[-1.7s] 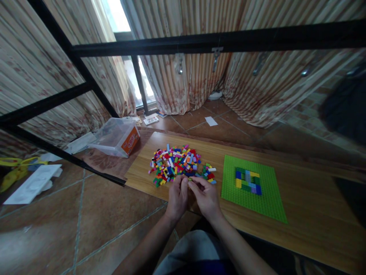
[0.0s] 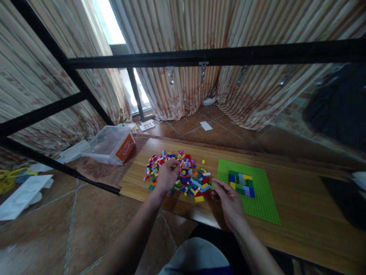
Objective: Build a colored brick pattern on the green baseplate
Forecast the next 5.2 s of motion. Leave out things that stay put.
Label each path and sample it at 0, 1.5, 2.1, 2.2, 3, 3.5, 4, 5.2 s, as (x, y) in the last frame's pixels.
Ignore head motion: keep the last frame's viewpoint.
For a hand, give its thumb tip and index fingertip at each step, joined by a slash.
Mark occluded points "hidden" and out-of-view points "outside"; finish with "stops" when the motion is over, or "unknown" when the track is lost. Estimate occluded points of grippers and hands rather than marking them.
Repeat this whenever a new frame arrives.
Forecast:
small light purple brick: hidden (196, 188) (177, 187) (174, 187) hidden hidden hidden hidden
left hand: (180, 165)/(182, 165) (199, 193)/(198, 187) (183, 190)/(181, 187) (179, 188)/(177, 186) (170, 192)/(171, 191) (171, 196)/(174, 190) (171, 198)/(173, 191) (183, 192)/(183, 196)
right hand: (214, 183)/(212, 180) (206, 182)/(203, 191) (198, 174)/(197, 171) (199, 175)/(196, 170) (193, 171)/(190, 168) (185, 174)/(182, 172) (175, 175)/(177, 174) (185, 194)/(189, 207)

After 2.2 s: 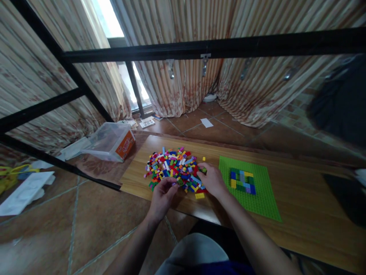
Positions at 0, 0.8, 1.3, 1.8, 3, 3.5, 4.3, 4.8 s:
left hand: (179, 185)/(177, 183) (170, 189)/(171, 188) (171, 193)/(174, 187) (171, 195)/(173, 187) (183, 189)/(183, 193) (182, 188)/(184, 194) (173, 165)/(175, 165) (174, 166)/(177, 166)
right hand: (199, 172)/(196, 167) (193, 168)/(190, 165) (185, 171)/(183, 169) (176, 172)/(178, 171) (185, 191)/(189, 204) (186, 188)/(184, 201) (183, 166)/(179, 167) (180, 167)/(178, 170)

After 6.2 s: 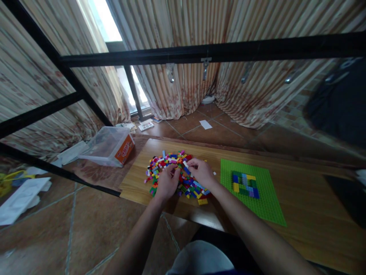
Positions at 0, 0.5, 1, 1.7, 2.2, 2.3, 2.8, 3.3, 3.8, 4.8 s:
dark blue brick: hidden hidden (190, 185) (256, 208) (254, 178) (252, 179) stops
long white brick: (186, 164) (185, 168) (192, 171) stops
left hand: (179, 169)/(179, 167) (186, 175)/(187, 173) (190, 184)/(190, 175) (201, 205)/(202, 197) (204, 202)/(205, 198) stops
right hand: (189, 167)/(186, 166) (188, 171)/(183, 171) (191, 193)/(187, 180) (254, 215)/(252, 204) (252, 183)/(251, 175) (251, 183)/(249, 175) (248, 183)/(247, 176) (254, 180)/(250, 175) (252, 183)/(248, 176) (252, 184)/(248, 176)

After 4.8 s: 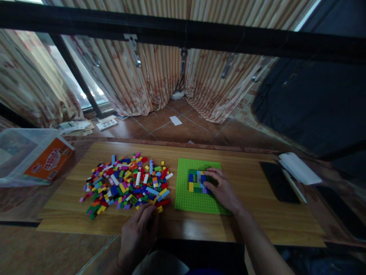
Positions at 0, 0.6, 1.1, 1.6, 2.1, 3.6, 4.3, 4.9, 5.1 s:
yellow brick: (160, 209) (160, 209) (160, 209) (160, 209) (152, 203) (194, 175) stops
left hand: (156, 214)/(157, 210) (157, 215)/(157, 210) (156, 215)/(157, 210) (156, 214)/(157, 210) (150, 210)/(151, 201) (194, 179)/(194, 172) (200, 180)/(195, 174) (190, 178)/(190, 170) (190, 178)/(190, 171)
right hand: (205, 182)/(203, 174) (205, 183)/(203, 178) (206, 183)/(203, 178) (206, 177)/(206, 175) (202, 177)/(202, 178) (213, 174)/(209, 176) stops

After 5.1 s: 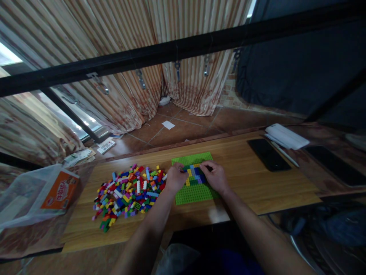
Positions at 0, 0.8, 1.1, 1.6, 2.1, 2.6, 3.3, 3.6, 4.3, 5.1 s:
left hand: (185, 175)/(184, 168) (189, 171)/(186, 170) (188, 171)/(185, 170) (188, 172)/(183, 171) (188, 172)/(188, 169) (198, 180)/(198, 174) (197, 181)/(198, 174) (180, 202)/(182, 190) (145, 229)/(150, 222) (148, 226)/(152, 219)
right hand: (202, 166)/(200, 169) (201, 166)/(199, 169) (201, 166)/(199, 170) (201, 167)/(199, 169) (201, 170)/(198, 167) (200, 169)/(198, 167) (200, 168)/(198, 166) (213, 178)/(210, 175) (172, 211)/(166, 208) (161, 205)/(159, 205)

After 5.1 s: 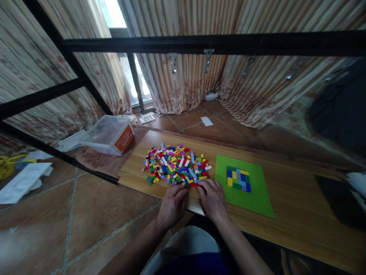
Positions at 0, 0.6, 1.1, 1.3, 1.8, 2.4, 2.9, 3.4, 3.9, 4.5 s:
left hand: (186, 197)/(190, 193) (184, 202)/(188, 203) (184, 201)/(187, 202) (184, 200)/(187, 202) (183, 200)/(187, 201) (183, 199)/(187, 201) (184, 197)/(188, 199) (156, 168)/(157, 164) (156, 158)/(157, 158) (163, 155)/(161, 156)
right hand: (200, 187)/(197, 185) (180, 180)/(177, 179) (189, 167)/(187, 162) (185, 165)/(183, 163) (188, 166)/(185, 161) (186, 165)/(183, 157) (194, 166)/(188, 163) (201, 155)/(197, 152) (198, 162)/(192, 162) (206, 174)/(200, 174)

